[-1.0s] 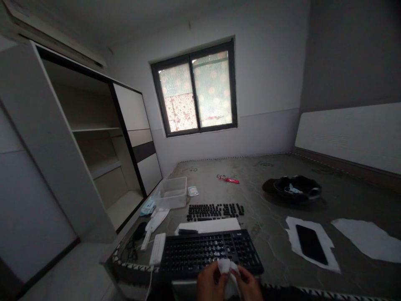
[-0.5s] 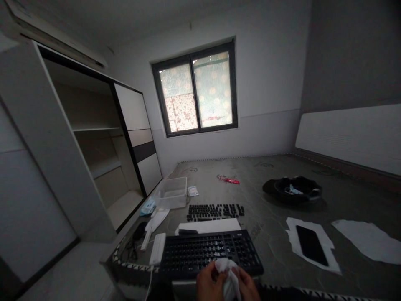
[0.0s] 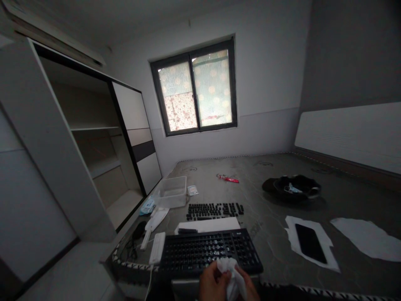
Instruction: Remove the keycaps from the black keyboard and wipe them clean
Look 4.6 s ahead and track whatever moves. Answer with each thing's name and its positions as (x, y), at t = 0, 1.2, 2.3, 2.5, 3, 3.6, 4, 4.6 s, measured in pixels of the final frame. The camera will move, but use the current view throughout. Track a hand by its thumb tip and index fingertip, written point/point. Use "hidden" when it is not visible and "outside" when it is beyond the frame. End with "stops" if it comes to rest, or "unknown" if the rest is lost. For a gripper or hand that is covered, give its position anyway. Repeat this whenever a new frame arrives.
white cleaning wipe: (231, 275) (229, 276) (229, 272) (227, 272) (225, 271) (224, 271) (221, 260) (210, 260)
black keycap: hidden hidden hidden hidden hidden (233, 265) (239, 263) (246, 253)
left hand: (230, 271)/(228, 266) (227, 265)/(227, 268) (226, 263)/(226, 262) (225, 262)/(225, 261) (226, 267)/(225, 263) (222, 261)/(222, 258) (214, 255)/(214, 253) (211, 253)/(211, 251)
right hand: (237, 273)/(228, 268) (235, 269)/(227, 267) (234, 266)/(234, 255) (235, 270)/(231, 263) (228, 270)/(227, 263) (232, 268)/(233, 264) (242, 262)/(243, 257) (245, 253)/(246, 251)

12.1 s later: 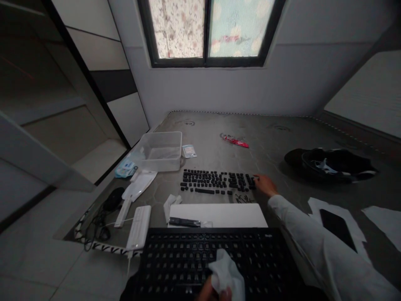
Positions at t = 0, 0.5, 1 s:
black keycap: (256, 178) (252, 180) (260, 169)

